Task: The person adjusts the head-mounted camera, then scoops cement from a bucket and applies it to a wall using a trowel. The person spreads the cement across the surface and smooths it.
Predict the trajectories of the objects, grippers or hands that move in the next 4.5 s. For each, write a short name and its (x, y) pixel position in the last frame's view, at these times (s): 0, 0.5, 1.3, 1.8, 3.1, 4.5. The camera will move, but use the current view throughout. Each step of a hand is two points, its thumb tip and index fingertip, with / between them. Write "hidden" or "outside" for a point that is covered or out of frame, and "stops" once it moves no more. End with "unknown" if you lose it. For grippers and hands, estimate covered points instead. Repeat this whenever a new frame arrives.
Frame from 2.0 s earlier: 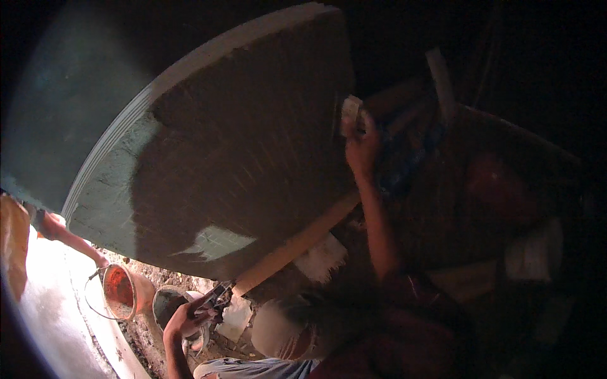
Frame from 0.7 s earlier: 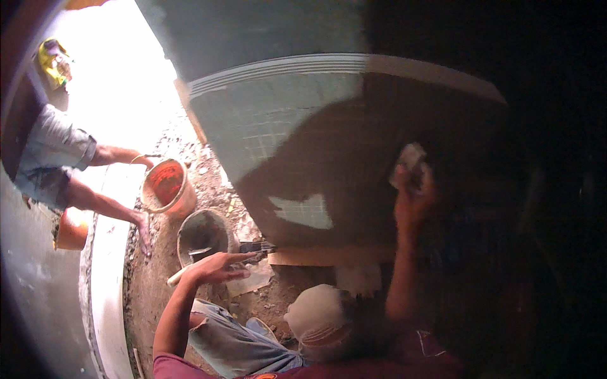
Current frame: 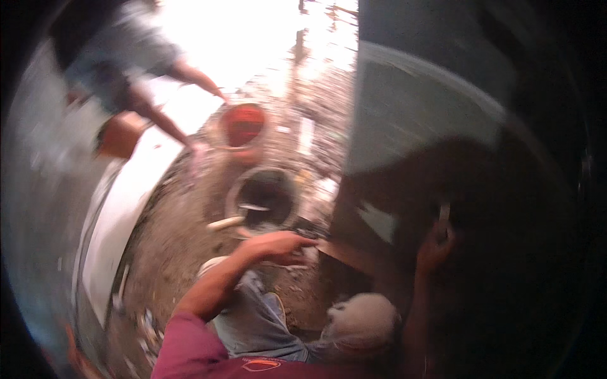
small pale sponge: (444, 220) (490, 218) (399, 235) (276, 201) (265, 208) (265, 208)
left hand: (311, 264)/(325, 242) (294, 267)/(313, 246) (298, 281)/(310, 263) (299, 294)/(297, 286) outside outside/(151, 375)
right hand: (440, 226)/(449, 224) (474, 226)/(480, 230) (395, 238)/(407, 238) (279, 199)/(281, 191) (496, 305)/(480, 311) unknown

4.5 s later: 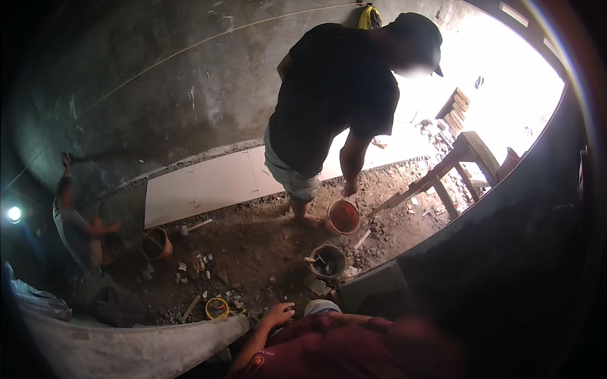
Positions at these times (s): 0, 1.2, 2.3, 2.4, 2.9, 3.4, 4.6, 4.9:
folded banknotes: hidden hidden hidden hidden (276, 322) (344, 222) hidden hidden
left hand: (293, 313)/(292, 303) (296, 360)/(296, 364) (314, 330)/(311, 329) (311, 324)/(307, 324) (280, 314)/(278, 301) (313, 263)/(302, 254) (195, 281)/(220, 275) (172, 266)/(189, 257)
right hand: (310, 318)/(308, 321) (300, 347)/(299, 343) (311, 333)/(315, 331) (314, 330)/(316, 328) (317, 304)/(312, 305) (349, 227)/(343, 226) (336, 198)/(333, 201) (255, 229)/(256, 232)

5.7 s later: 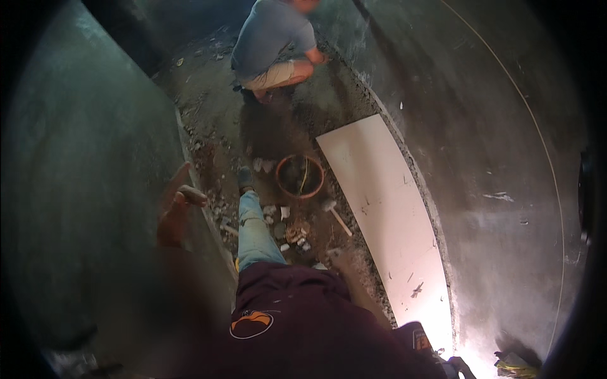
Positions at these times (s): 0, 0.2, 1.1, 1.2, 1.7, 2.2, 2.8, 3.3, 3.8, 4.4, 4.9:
pointed trowel with wooden handle: hidden hidden (351, 63) (351, 63) (351, 63) (351, 63) (311, 67) (321, 79) (325, 84) (332, 62) (338, 69)
left hand: (175, 196)/(187, 169) (167, 105)/(173, 100) (216, 110)/(218, 115) (224, 104)/(225, 109) (233, 80)/(227, 85) (263, 77)/(263, 77) (267, 79)/(268, 77) (275, 79)/(276, 77) (265, 76)/(262, 74) (266, 83)/(263, 79) (267, 84)/(263, 79)
right hand: (329, 253)/(329, 255) (314, 234)/(318, 236) (243, 121)/(247, 126) (250, 110)/(252, 116) (238, 125)/(239, 130) (300, 90)/(302, 95) (304, 82)/(305, 87) (318, 93)/(316, 96) (327, 84)/(327, 86) (332, 62)/(330, 63) (336, 67)/(338, 70)

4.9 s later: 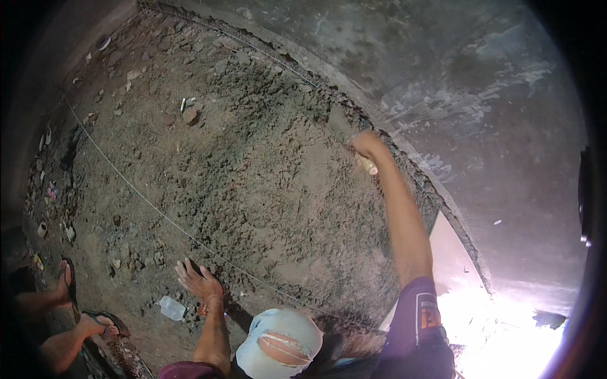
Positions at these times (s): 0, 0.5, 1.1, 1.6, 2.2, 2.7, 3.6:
pointed trowel with wooden handle: (349, 137) (345, 150) (327, 144) (363, 162) (391, 193) (426, 222) (428, 228)
left hand: (201, 266)/(185, 258) (199, 265)/(184, 258) (199, 264)/(184, 257) (196, 262)/(181, 257) (193, 258)/(176, 251) (189, 257)/(173, 251) (296, 148)/(300, 112)
right hand: (353, 143)/(357, 145) (335, 162)/(348, 164) (319, 155)/(320, 159) (354, 168)/(351, 171) (382, 216)/(385, 210) (426, 239)/(431, 235) (418, 245)/(421, 240)

